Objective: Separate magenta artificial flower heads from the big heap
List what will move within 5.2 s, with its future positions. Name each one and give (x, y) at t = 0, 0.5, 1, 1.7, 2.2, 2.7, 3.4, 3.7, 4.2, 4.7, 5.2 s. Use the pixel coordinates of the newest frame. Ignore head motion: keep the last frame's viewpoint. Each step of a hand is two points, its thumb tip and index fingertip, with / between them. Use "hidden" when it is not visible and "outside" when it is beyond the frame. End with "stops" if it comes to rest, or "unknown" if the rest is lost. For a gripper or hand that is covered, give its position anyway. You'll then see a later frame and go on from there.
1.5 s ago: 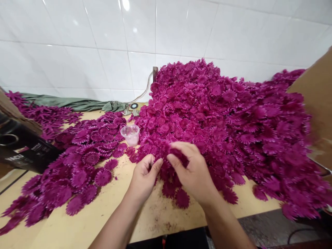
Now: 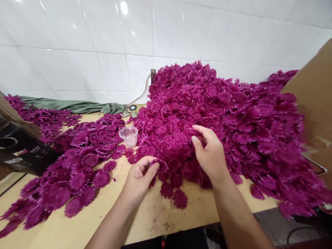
stack of magenta flower heads: (160, 167) (164, 167) (163, 165) (164, 163) (167, 167) (168, 170) (167, 171) (172, 179) (175, 176) (179, 184) (180, 178)
magenta flower head: hidden hidden hidden (192, 137) (169, 161) hidden hidden hidden hidden hidden hidden
magenta flower head: hidden hidden hidden hidden hidden hidden (213, 144) (174, 177) hidden hidden hidden
magenta flower head: hidden hidden hidden hidden hidden hidden hidden hidden (227, 150) (184, 180) hidden
left hand: (163, 164)/(160, 167) (165, 160)/(158, 172) (165, 161)/(157, 170) (165, 160)/(158, 170) (168, 159)/(159, 173) (170, 164)/(161, 173) (166, 171)/(161, 169) (173, 171)/(163, 178) (174, 173)/(168, 174) (181, 172)/(172, 181) (180, 174)/(175, 173)
right hand: (193, 137)/(189, 130) (165, 162)/(163, 162) (167, 160)/(166, 151) (194, 135)/(190, 134) (166, 164)/(169, 167) (177, 156)/(176, 148) (214, 140)/(212, 137) (169, 180)/(169, 176) (225, 147)/(224, 148) (175, 185)/(176, 183) (219, 151)/(220, 144)

